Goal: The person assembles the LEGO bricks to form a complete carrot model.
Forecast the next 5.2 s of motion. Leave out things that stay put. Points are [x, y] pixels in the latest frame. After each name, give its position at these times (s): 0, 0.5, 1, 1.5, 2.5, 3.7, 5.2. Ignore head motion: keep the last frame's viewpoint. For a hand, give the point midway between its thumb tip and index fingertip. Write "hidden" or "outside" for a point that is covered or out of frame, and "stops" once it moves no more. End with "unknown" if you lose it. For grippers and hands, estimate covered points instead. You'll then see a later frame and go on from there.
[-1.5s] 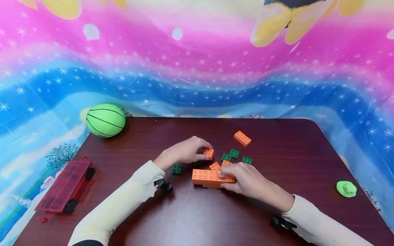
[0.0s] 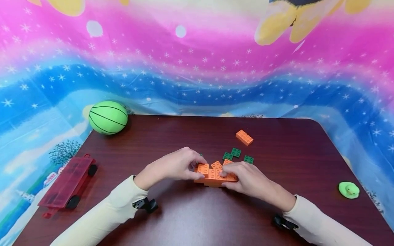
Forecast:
right hand: [219, 183] [219, 183] [218, 183] [218, 183] [215, 166] [216, 174] [213, 180]

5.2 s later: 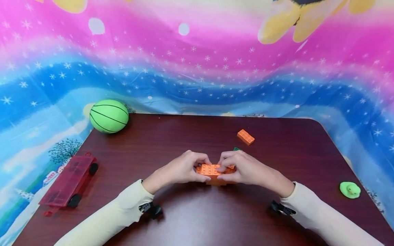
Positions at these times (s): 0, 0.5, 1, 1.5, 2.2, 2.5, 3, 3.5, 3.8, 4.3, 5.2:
small orange LEGO brick: [230, 162] [230, 162] [230, 162] [231, 165] [232, 158] [232, 157] [230, 168] stops
right hand: [215, 178] [216, 179] [223, 162] [228, 166] [227, 161] [229, 164] [228, 175] [229, 179] stops

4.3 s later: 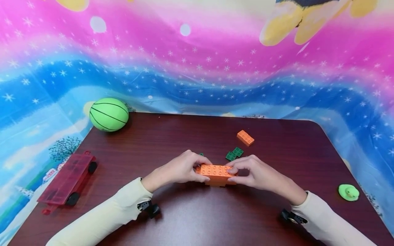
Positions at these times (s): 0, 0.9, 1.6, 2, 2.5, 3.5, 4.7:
small orange LEGO brick: [248, 140] [248, 140] [248, 140] [247, 141] [247, 145] [213, 167] [211, 168]
right hand: [228, 180] [226, 180] [245, 137] [243, 140] [242, 146] [210, 173] [212, 175]

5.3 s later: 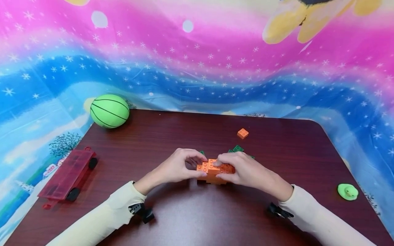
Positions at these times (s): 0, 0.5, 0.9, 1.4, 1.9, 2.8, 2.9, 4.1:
small orange LEGO brick: [243, 133] [243, 133] [243, 133] [243, 133] [243, 134] [236, 145] [233, 155] [226, 167]
left hand: [203, 168] [201, 168] [202, 168] [207, 168] [213, 168] stops
right hand: [214, 174] [214, 175] [215, 175] [214, 173] [240, 135] [233, 148] [231, 159] [224, 176]

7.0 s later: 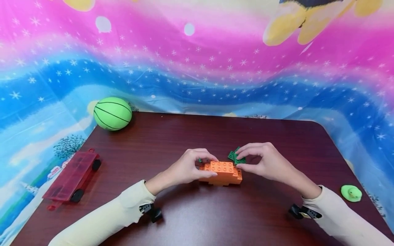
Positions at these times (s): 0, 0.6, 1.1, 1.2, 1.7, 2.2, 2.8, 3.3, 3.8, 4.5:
small green LEGO brick: [240, 159] [234, 165] stops
small green LEGO brick: [201, 161] [201, 161] [201, 161] [201, 161] [201, 161] [202, 157] [201, 150] [210, 163] stops
left hand: [215, 169] [215, 169] [215, 169] [215, 169] [211, 160] [201, 157] [201, 152] [210, 165] [210, 167] [213, 169]
right hand: [234, 164] [230, 173] [233, 174] [232, 174] [218, 173] [219, 173] [221, 171] [221, 173] [219, 172] [230, 155]

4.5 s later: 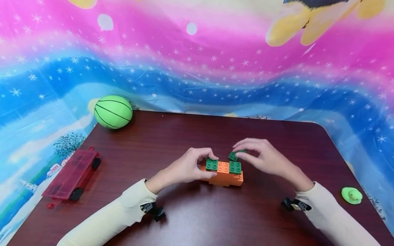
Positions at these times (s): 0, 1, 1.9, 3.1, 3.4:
small green LEGO brick: [241, 152] [244, 146] [224, 164] stops
right hand: [231, 156] [240, 148] [222, 172] [224, 176] [224, 176]

